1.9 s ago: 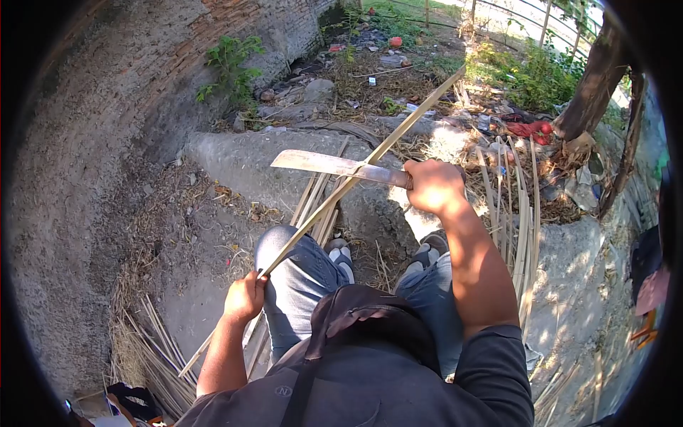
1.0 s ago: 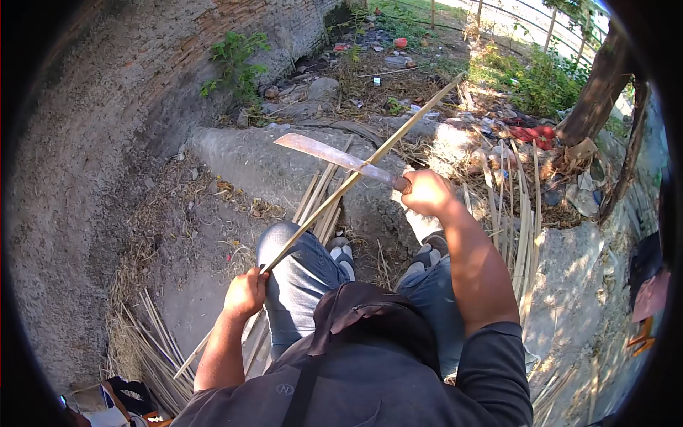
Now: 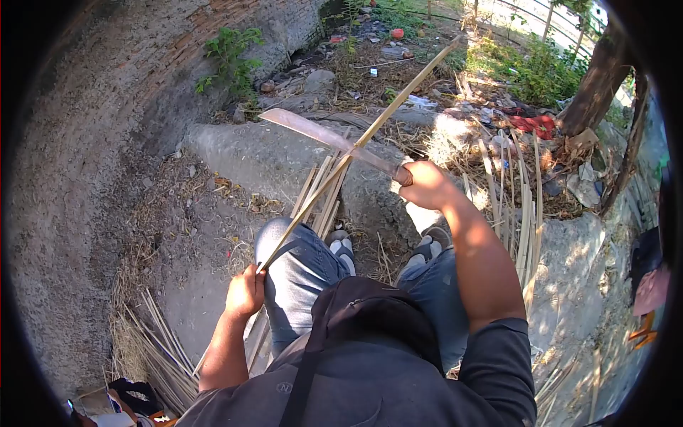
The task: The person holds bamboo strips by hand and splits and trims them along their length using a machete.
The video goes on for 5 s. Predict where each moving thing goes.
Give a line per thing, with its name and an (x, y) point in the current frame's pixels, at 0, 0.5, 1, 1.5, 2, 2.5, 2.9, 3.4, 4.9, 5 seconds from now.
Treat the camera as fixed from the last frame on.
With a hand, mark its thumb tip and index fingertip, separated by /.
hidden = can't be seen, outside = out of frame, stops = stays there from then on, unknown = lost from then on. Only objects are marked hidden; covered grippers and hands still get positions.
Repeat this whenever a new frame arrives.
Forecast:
machete: (350, 148) (360, 135) (355, 158) (405, 111) (346, 173) (350, 173) (442, 100) (365, 161) (359, 168) (371, 156)
long bamboo strip: (326, 185) (325, 184) (328, 184) (328, 190) (326, 200) (315, 209) (302, 229) (315, 203) (332, 182) (337, 186)
left hand: (262, 272)/(257, 276) (263, 271)/(258, 276) (263, 270)/(259, 274) (262, 271)/(258, 275) (250, 284)/(247, 287) (240, 300)/(236, 303) (224, 313)/(221, 315) (233, 306)/(231, 309) (267, 286)/(266, 299) (266, 286)/(264, 299)
right hand: (404, 190)/(404, 186) (408, 172)/(411, 167) (407, 179)/(408, 174) (435, 159)/(438, 158) (411, 176)/(411, 170) (417, 180)/(417, 173) (462, 157)/(466, 157) (430, 169)/(432, 160) (426, 173)/(427, 167) (432, 167)/(435, 163)

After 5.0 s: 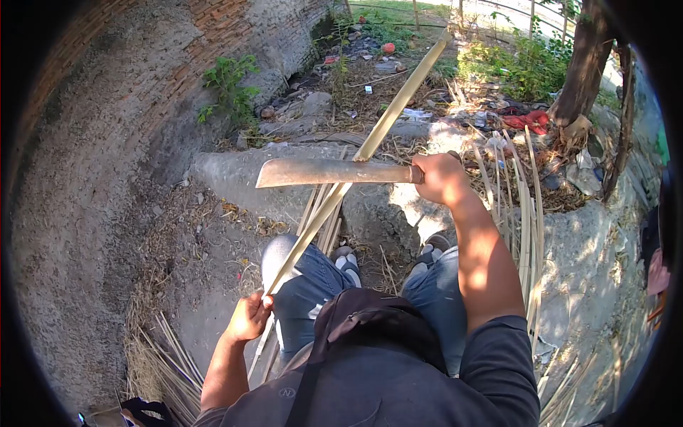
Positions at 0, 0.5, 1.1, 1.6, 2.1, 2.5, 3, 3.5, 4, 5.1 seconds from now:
machete: (357, 172) (332, 209) (330, 205) (428, 89) (352, 155) (349, 167) (385, 124) (373, 130) (337, 194) (396, 116)
long bamboo strip: (330, 203) (338, 195) (344, 194) (317, 189) (334, 210) (333, 210) (324, 224) (313, 225) (321, 214) (318, 236)
left hand: (269, 297)/(269, 310) (281, 291)/(280, 306) (280, 290)/(280, 302) (267, 293)/(270, 304) (272, 296)/(269, 300) (274, 297)/(269, 299) (258, 309)/(254, 312) (246, 313)/(243, 316) (257, 303)/(254, 308) (249, 320)/(243, 327)
right hand: (416, 176)/(417, 172) (391, 187)/(392, 182) (392, 184)/(394, 178) (439, 154)/(444, 156) (411, 173)/(417, 170) (404, 182)/(410, 178) (422, 170)/(428, 166) (423, 170)/(426, 167) (396, 192)/(394, 187) (435, 165)/(441, 162)

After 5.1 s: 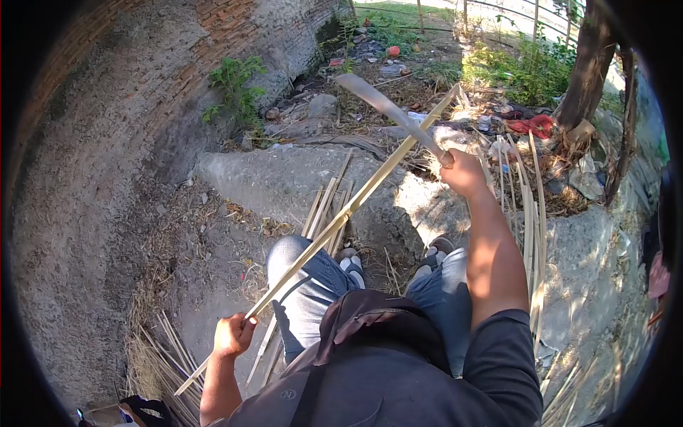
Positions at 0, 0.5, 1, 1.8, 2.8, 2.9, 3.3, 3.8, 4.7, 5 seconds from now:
machete: (403, 120) (367, 170) (450, 128) (356, 174) (357, 159) (349, 165) (357, 159) (329, 229) (362, 139) (340, 167)
long bamboo strip: (324, 237) (332, 229) (310, 258) (330, 211) (337, 206) (334, 201) (334, 205) (349, 205) (330, 207) (327, 206)
left hand: (254, 319)/(248, 327) (267, 311)/(260, 317) (236, 324)/(231, 332) (269, 300)/(268, 316) (287, 293)/(286, 309) (288, 293)/(288, 310) (288, 295)/(288, 310) (291, 292)/(293, 302) (277, 305)/(282, 321) (278, 304)/(283, 322)
right hand: (442, 168)/(447, 165) (426, 184)/(425, 177) (472, 174)/(477, 170) (419, 187)/(419, 181) (414, 183)/(415, 176) (406, 190)/(407, 181) (408, 181)/(411, 175) (383, 205)/(381, 200) (415, 174)/(418, 166) (403, 182)/(405, 177)

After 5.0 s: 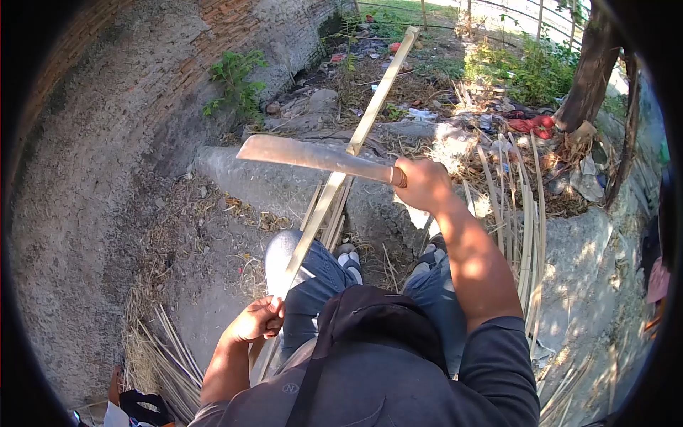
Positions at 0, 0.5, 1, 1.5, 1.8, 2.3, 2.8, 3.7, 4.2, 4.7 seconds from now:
machete: (339, 162) (428, 100) (403, 131) (365, 175) (350, 186) (370, 147) (372, 145) (356, 159) (352, 180) (359, 155)
long bamboo strip: (326, 201) (337, 222) (319, 225) (322, 241) (332, 228) (341, 231) (343, 224) (331, 218) stops
left hand: (275, 299)/(279, 317) (271, 317)/(272, 331) (284, 323)/(280, 321) (270, 313)/(257, 304) (273, 313)/(266, 322) (277, 315)/(272, 324) stops
right hand: (403, 178)/(405, 173) (447, 159)/(451, 158) (442, 176)/(444, 172) (417, 195)/(421, 189) (408, 199)/(411, 192) (410, 178)/(415, 176) (425, 171)/(426, 163) (424, 182)/(420, 163) (415, 184)/(420, 178) (414, 177)/(418, 173)

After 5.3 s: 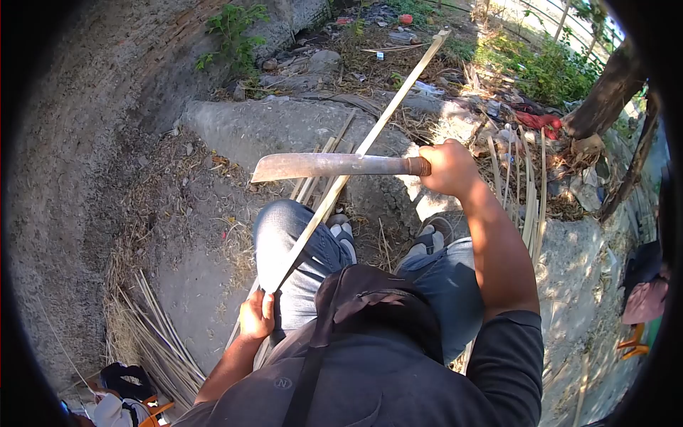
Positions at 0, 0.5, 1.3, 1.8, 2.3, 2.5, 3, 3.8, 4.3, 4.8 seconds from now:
machete: (359, 164) (361, 150) (364, 130) (366, 131) (366, 131) (365, 132) (365, 132) (365, 131) (365, 132) (362, 149)
right hand: (422, 170)/(427, 166) (427, 166)/(430, 162) (430, 163)/(434, 156) (432, 166)/(437, 158) (434, 164)/(436, 156) (434, 164)/(435, 155) (434, 164)/(437, 157) (436, 164)/(434, 153) (435, 164)/(436, 155) (436, 158)/(439, 152)

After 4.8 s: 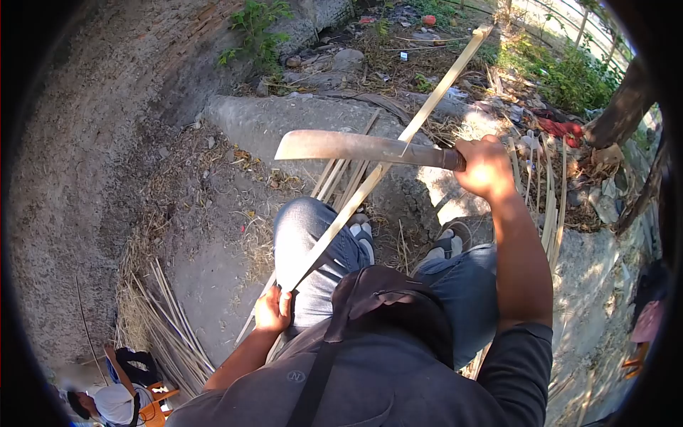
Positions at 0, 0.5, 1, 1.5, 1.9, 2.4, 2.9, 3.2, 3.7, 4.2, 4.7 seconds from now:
machete: (386, 151) (394, 157) (435, 104) (485, 84) (439, 117) (427, 133) (470, 106) (410, 151) (447, 111) (495, 92) (507, 94)
long bamboo strip: (356, 200) (360, 195) (364, 194) (368, 197) (364, 197) (373, 196) (377, 201) (373, 200) (373, 194) (378, 201) (379, 201)
right hand: (460, 162)/(463, 156) (467, 165)/(470, 162) (483, 160)/(486, 158) (503, 152)/(507, 153) (493, 163)/(494, 156) (491, 172)/(493, 165) (500, 165)/(503, 162) (483, 172)/(482, 164) (493, 166)/(496, 161) (510, 158)/(514, 156) (510, 158)/(513, 157)

